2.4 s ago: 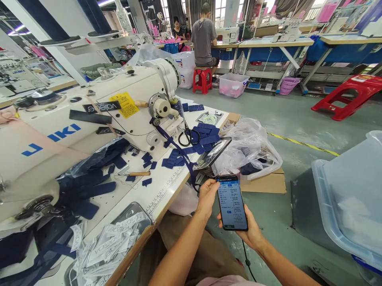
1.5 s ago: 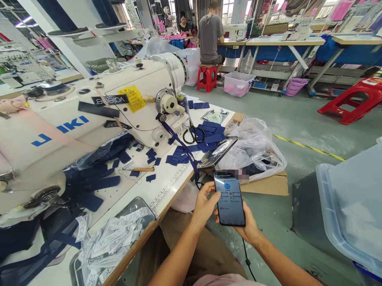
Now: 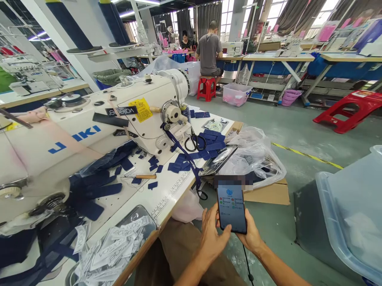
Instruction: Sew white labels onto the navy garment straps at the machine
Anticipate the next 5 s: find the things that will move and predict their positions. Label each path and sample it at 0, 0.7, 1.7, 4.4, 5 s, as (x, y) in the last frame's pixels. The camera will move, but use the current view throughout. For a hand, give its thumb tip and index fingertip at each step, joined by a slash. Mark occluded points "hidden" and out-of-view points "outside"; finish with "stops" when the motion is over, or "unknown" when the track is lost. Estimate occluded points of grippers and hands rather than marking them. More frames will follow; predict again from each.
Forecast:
smartphone: (232, 207) (265, 189) (224, 210) hidden hidden
left hand: (226, 226)/(221, 204) (213, 227)/(213, 220) (233, 217)/(216, 199) unknown
right hand: (243, 208)/(225, 211) (272, 182)/(257, 188) (233, 222)/(223, 217) (77, 251)/(81, 252) outside

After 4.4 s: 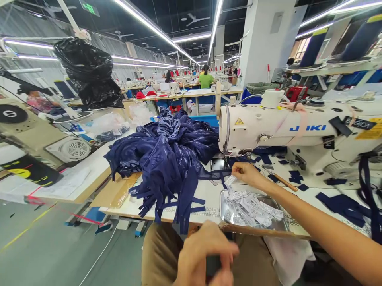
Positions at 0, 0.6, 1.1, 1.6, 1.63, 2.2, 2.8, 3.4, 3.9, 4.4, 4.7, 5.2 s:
white label: hidden (231, 200) (229, 208) (218, 208) (218, 207) (230, 196) hidden hidden (249, 185) (246, 183) (215, 172) (214, 168)
navy garment strap: (216, 174) (216, 174) (216, 174) (216, 174) (216, 174) (216, 174) (216, 174) (216, 174) (219, 172) (219, 167) (215, 167) (215, 168)
left hand: (214, 251)/(215, 238) (234, 201)/(234, 210) (226, 206)/(229, 214) (211, 215)/(216, 215) (212, 214)/(217, 215) (204, 211)/(208, 206) (203, 202)/(206, 199) (221, 191)/(222, 181) (219, 170)/(220, 168) (224, 167)/(224, 171) (220, 168)/(219, 172) (218, 169)/(217, 171)
right hand: (233, 174)/(234, 177) (242, 198)/(237, 204) (239, 218)/(232, 226) (223, 214)/(215, 207) (223, 214)/(214, 208) (241, 198)/(235, 199) (230, 202)/(225, 201) (235, 187)/(229, 180) (252, 178)/(254, 184) (254, 176)/(256, 181) (223, 166)/(226, 170) (218, 165)/(221, 168)

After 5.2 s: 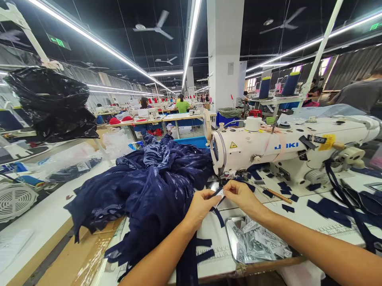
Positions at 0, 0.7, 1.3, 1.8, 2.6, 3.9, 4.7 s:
navy garment strap: (215, 194) (208, 207) (225, 197) (227, 197) (226, 196) (224, 199) (223, 199)
left hand: (224, 197)/(222, 199) (220, 200)/(216, 206) (224, 195)/(221, 201) (225, 196)/(222, 199) (224, 196)/(222, 200) (222, 200)/(219, 204) (221, 199)/(218, 203)
right hand: (223, 191)/(226, 194) (234, 195)/(231, 196) (249, 178)/(245, 177) (253, 163)/(249, 163) (261, 167)/(258, 169) (232, 199)/(232, 197) (239, 184)/(237, 189)

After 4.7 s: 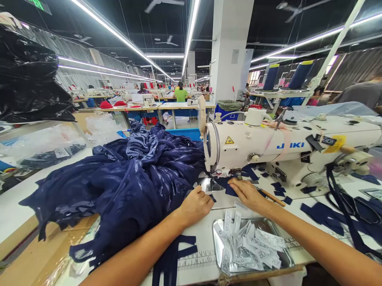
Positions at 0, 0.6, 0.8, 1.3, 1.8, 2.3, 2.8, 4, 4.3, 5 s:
small navy fabric tab: hidden hidden hidden hidden hidden hidden hidden hidden (251, 184) (223, 188)
right hand: (232, 185)/(228, 190) (262, 185)/(259, 187) (276, 188)/(280, 195) (286, 192)/(283, 193) (317, 207)/(308, 206) (266, 181)/(263, 181) (245, 164)/(241, 163) (259, 171)/(254, 173) (258, 189)/(255, 193) (234, 191)/(226, 190)

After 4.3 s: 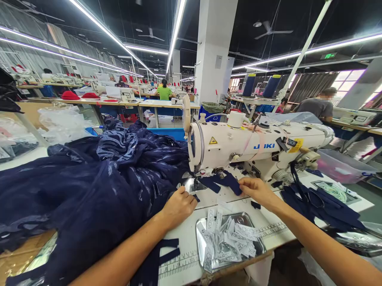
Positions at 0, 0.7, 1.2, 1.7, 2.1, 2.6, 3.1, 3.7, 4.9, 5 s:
navy garment strap: (196, 199) (196, 200) (196, 201) (196, 200) (197, 197) (198, 197) (197, 198) (194, 201) (199, 187) (199, 187)
small navy fabric tab: (232, 184) (206, 188) (203, 197) (200, 188) (199, 192) (198, 190) (199, 191) (197, 192) (200, 183) (200, 183)
left hand: (192, 198)/(190, 205) (193, 202)/(189, 207) (194, 203)/(190, 208) (194, 202)/(190, 208) (193, 201)/(190, 206) (195, 202)/(193, 204) (194, 201)/(192, 205) (192, 209)/(190, 210) (200, 199)/(201, 199) (201, 198)/(201, 198)
right hand: (238, 187)/(235, 191) (217, 191)/(209, 191) (202, 201)/(203, 200) (205, 199)/(203, 202) (202, 192)/(203, 199) (201, 193)/(203, 199) (200, 193)/(200, 199) (208, 203)/(199, 204) (214, 188)/(200, 186) (213, 188)/(199, 186)

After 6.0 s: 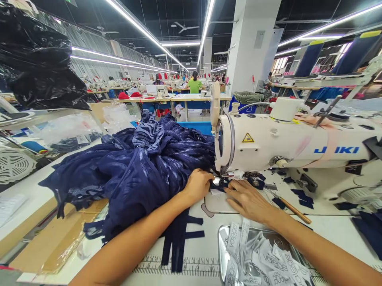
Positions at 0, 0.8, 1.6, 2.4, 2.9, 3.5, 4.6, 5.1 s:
left hand: (205, 182)/(214, 183) (221, 191)/(221, 192) (217, 195)/(221, 193) (215, 194)/(222, 190) (213, 188)/(216, 184) (215, 184)/(217, 179) (217, 181)/(217, 178) (207, 183)/(206, 184)
right hand: (229, 199)/(224, 193) (233, 194)/(223, 191) (235, 196)/(224, 192) (232, 196)/(223, 190) (232, 190)/(226, 182) (245, 198)/(232, 195) (237, 196)/(230, 199) (244, 188)/(236, 189)

